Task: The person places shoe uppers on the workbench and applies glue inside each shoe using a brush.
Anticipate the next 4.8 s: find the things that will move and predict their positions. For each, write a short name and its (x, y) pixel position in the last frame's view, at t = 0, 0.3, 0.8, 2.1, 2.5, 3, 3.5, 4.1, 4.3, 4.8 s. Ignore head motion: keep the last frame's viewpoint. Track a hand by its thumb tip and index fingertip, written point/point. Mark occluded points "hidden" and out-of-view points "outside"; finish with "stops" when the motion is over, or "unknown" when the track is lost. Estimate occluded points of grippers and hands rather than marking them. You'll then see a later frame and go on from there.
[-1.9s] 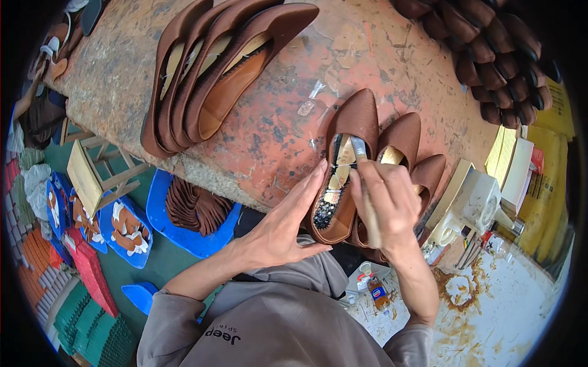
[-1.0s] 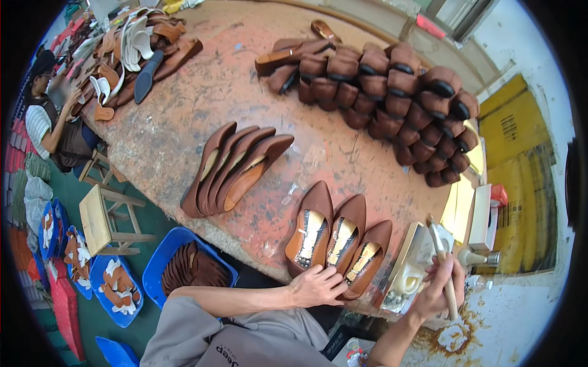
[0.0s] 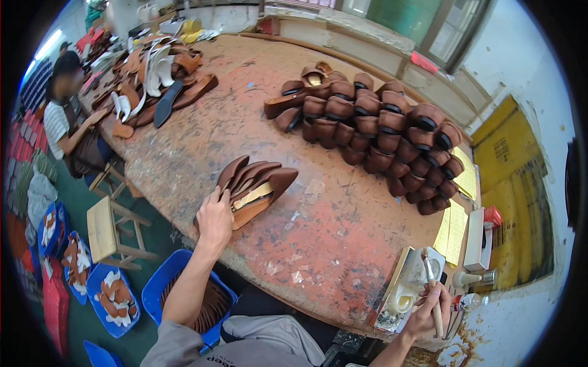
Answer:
wooden-handled glue brush: (433, 292) (434, 292) (435, 297) (434, 327) (414, 317) (412, 330) (419, 330) (356, 319) (359, 311) (358, 304)
brown pointed flat shoe: (239, 184) (269, 184) (250, 186) (328, 227) (310, 241) (304, 250) stops
brown pointed flat shoe: (248, 188) (281, 182) (315, 224) (343, 253) (329, 260) (327, 271) stops
brown pointed flat shoe: (257, 197) (294, 194) (359, 266) (359, 266) (351, 276) (344, 286) (348, 286) (351, 284) stops
left hand: (226, 207)/(222, 191) (258, 200)/(261, 192) (352, 225)/(338, 223) (329, 275)/(345, 238) (318, 309)/(326, 296) (360, 268)/(371, 259) (353, 261)/(367, 253) (357, 263)/(367, 255) (356, 263)/(365, 255) (372, 256)/(367, 252)
right hand: (437, 288)/(435, 282) (439, 286)/(436, 280) (444, 292)/(440, 286) (435, 320)/(440, 316) (411, 309)/(414, 308) (408, 322)/(411, 320) (410, 324)/(413, 322) (347, 319)/(349, 310) (353, 315)/(353, 307) (352, 305)/(359, 295)

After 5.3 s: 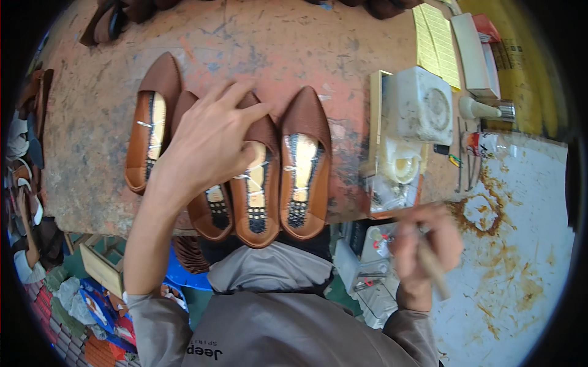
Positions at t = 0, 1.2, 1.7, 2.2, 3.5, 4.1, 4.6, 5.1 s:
wooden-handled glue brush: (427, 257) (404, 236) (293, 243) (277, 189) (442, 211) (450, 215) (248, 197) (245, 217)
brown pointed flat shoe: (152, 121) (152, 121) (152, 121) (152, 121) (166, 174) stops
brown pointed flat shoe: (202, 170) (202, 170) (202, 170) (202, 170) (214, 169) (212, 169) (219, 168) (221, 168)
left hand: (243, 132)/(265, 101) (258, 141)/(258, 118) (256, 141)/(256, 123) (251, 118)/(253, 109) (194, 150)/(188, 119) (191, 142)/(186, 126) (204, 142)/(197, 134) (208, 141)/(201, 138)
right hand: (403, 217)/(405, 215) (395, 232)/(404, 216) (287, 248)/(276, 236) (270, 173)/(262, 164) (436, 200)/(442, 198) (432, 202)/(437, 199) (240, 198)/(235, 184) (249, 232)/(232, 222)

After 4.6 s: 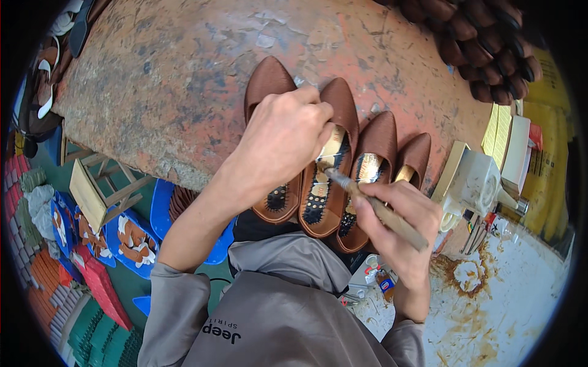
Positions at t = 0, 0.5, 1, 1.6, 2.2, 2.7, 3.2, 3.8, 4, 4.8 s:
wooden-handled glue brush: (372, 204) (352, 218) (346, 198) (470, 262) (463, 259) (461, 265) (378, 227) (344, 208) (355, 192) (396, 234)
brown pointed flat shoe: (274, 139) (274, 139) (274, 139) (268, 144) (310, 158) (302, 155) stops
brown pointed flat shoe: (328, 159) (327, 158) (322, 158) (352, 166) stops
left hand: (326, 127)/(321, 114) (333, 128)/(327, 122) (316, 106)/(316, 102) (259, 108)/(282, 81) (310, 136)/(306, 93) (301, 229)/(292, 158) (310, 235)/(277, 152) unknown
right hand: (361, 201)/(366, 187) (346, 232)/(339, 219) (342, 189)/(349, 174) (477, 248)/(478, 246) (462, 253)/(463, 252) (459, 253)/(461, 252) (365, 227)/(372, 208) (333, 213)/(326, 201) (334, 192)/(336, 182) (383, 211)/(392, 206)

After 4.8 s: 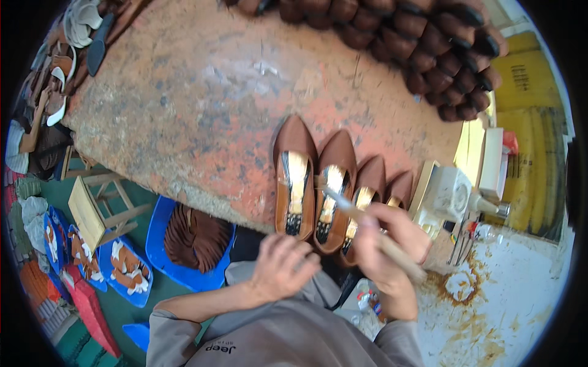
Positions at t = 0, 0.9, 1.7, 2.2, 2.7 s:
wooden-handled glue brush: (372, 231) (467, 272) (463, 282) (468, 250) (450, 226)
brown pointed flat shoe: (395, 204) (395, 204) outside hidden hidden
left hand: (316, 269)/(317, 255) (434, 132)/(427, 86) (463, 41)/(459, 13) (341, 158)/(353, 112) (294, 214)/(295, 195)
right hand: (361, 215)/(367, 210) (476, 273)/(474, 268) (471, 286)/(471, 279) (472, 245)/(472, 247) (437, 237)/(435, 250)

